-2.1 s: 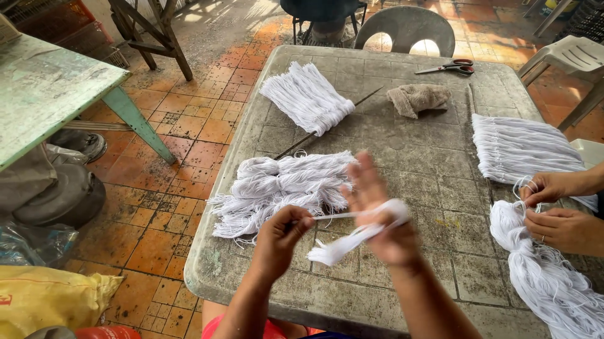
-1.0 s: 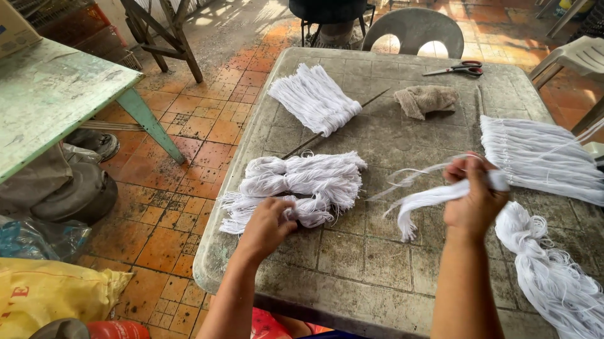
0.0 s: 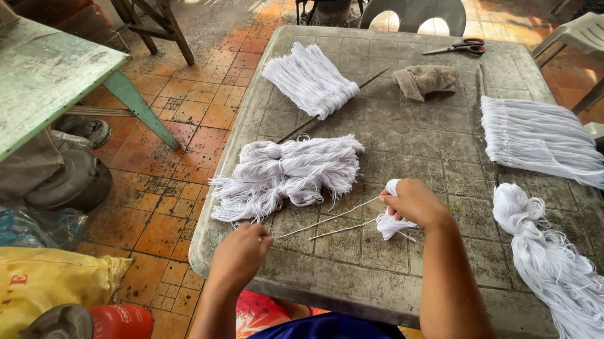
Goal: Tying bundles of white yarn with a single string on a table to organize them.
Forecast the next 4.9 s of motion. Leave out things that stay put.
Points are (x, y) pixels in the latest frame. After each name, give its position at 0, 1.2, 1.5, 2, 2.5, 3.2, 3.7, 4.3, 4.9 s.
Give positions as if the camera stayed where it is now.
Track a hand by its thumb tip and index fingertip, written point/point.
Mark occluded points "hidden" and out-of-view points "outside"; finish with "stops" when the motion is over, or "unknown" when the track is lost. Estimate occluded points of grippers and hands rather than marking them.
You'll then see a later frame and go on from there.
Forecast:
small bunch of white yarn: (393, 205) (394, 204) (393, 204) (423, 189) (357, 202) (365, 199) (335, 209) (356, 204) (353, 209)
white yarn string: (330, 218) (337, 219) (348, 215) (348, 188) (317, 218) (325, 209) (330, 227) (325, 211) (333, 205)
left hand: (273, 238)/(270, 243) (289, 239)/(283, 244) (313, 240)/(310, 241) (265, 223)/(263, 223) (308, 212)/(313, 193) (326, 213)/(326, 212) (337, 230)/(340, 226) (324, 219)/(321, 216) (324, 212)/(323, 209)
right hand: (381, 198)/(381, 204) (388, 192)/(385, 200) (385, 194)/(381, 199) (429, 174)/(429, 174) (327, 219)/(330, 212) (330, 210)/(332, 208) (323, 213)/(323, 218) (329, 205)/(328, 207) (352, 191)/(346, 198)

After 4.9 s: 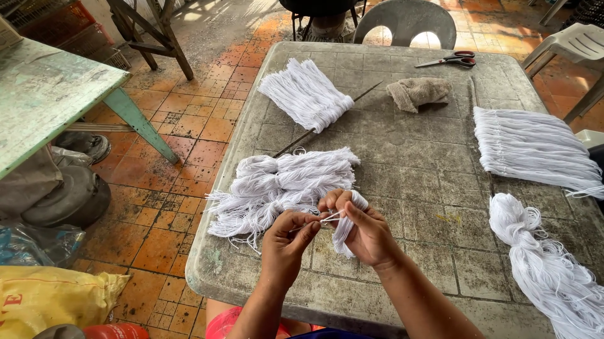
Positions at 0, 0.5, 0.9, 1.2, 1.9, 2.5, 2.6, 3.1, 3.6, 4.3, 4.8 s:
small bunch of white yarn: (347, 222) (426, 210) (389, 191) (345, 207) (456, 188) (348, 215) (357, 210) (394, 215) (393, 213) (386, 212) (384, 214)
white yarn string: hidden hidden hidden hidden (410, 179) (318, 228) (326, 243) (330, 237) (335, 238) (323, 240) (324, 241)
left hand: (319, 225)/(319, 222) (273, 204)/(274, 205) (286, 196)/(286, 196) (294, 196)/(291, 196) (291, 206)/(291, 197) (330, 234)/(330, 217) (323, 230)/(327, 231) (284, 264)/(272, 267) (295, 255)/(293, 257) (281, 277)/(275, 277) (277, 278)/(276, 273)
right hand: (346, 205)/(341, 212) (482, 173)/(499, 147) (359, 188)/(354, 183) (313, 203)/(307, 188) (481, 158)/(472, 163) (321, 225)/(317, 222) (326, 220)/(324, 221) (385, 195)/(384, 201) (379, 197)/(381, 203) (367, 192)/(370, 195) (364, 196)/(367, 197)

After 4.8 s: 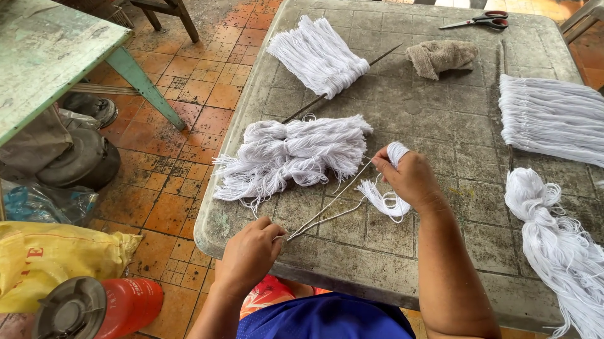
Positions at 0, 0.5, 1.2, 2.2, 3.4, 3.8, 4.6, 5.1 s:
small bunch of white yarn: (394, 181) (391, 181) (389, 180) (383, 171) (356, 181) (362, 176) (350, 197) (427, 150)
white yarn string: (330, 205) (333, 203) (329, 205) (292, 190) (326, 171) (331, 176) hidden hidden
left hand: (282, 239)/(282, 235) (298, 232)/(287, 233) (287, 237)/(282, 237) (237, 207)/(231, 212) (320, 173)/(319, 170) (327, 179)/(325, 182) (329, 173)/(331, 172) (318, 166)/(313, 166)
right hand: (375, 161)/(377, 163) (370, 162)/(373, 165) (368, 164)/(371, 166) (356, 171)/(357, 169) (333, 179)/(333, 178) (335, 173)/(337, 173) (325, 229)/(330, 225) (407, 141)/(402, 125)

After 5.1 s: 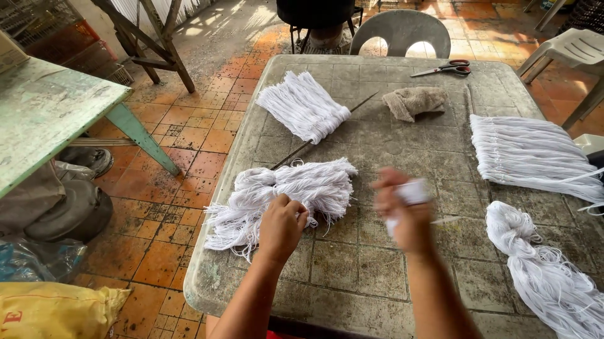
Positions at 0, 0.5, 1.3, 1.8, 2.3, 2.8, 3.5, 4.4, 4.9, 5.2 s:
small bunch of white yarn: (408, 198) (347, 220) (414, 200) (363, 235) (378, 228) (379, 228) (370, 227) (375, 215) (382, 222) (347, 237)
white yarn string: hidden hidden hidden (324, 240) (310, 237) (315, 238) (309, 254) (312, 253) (335, 221) (349, 244)
left hand: (308, 214)/(302, 214) (299, 210)/(299, 210) (299, 216)/(299, 208) (298, 248)/(298, 263) (246, 289)/(238, 300) (278, 242)/(273, 243) (266, 281)/(260, 282) (283, 234)/(290, 218) (333, 222)/(331, 222) (344, 244)/(349, 243)
right hand: (388, 189)/(382, 175) (322, 208)/(318, 204) (391, 200)/(392, 200) (355, 215)/(354, 218) (362, 204)/(362, 211) (362, 206)/(365, 214) (353, 207)/(355, 214) (338, 223)/(343, 207) (341, 226)/(348, 205) (340, 226)/(334, 237)

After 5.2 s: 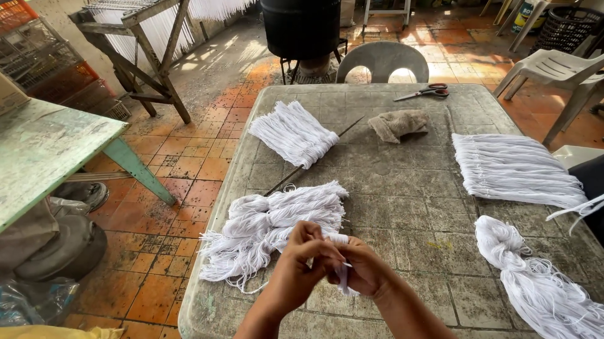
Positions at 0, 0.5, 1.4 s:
small bunch of white yarn: (340, 256) (352, 245) (349, 244)
white yarn string: (342, 263) (325, 240) (335, 236)
left hand: (336, 263)/(341, 261) (321, 240)/(318, 240) (323, 243)/(322, 243)
right hand: (332, 245)/(328, 256) (332, 244)/(330, 243) (352, 226)/(345, 230)

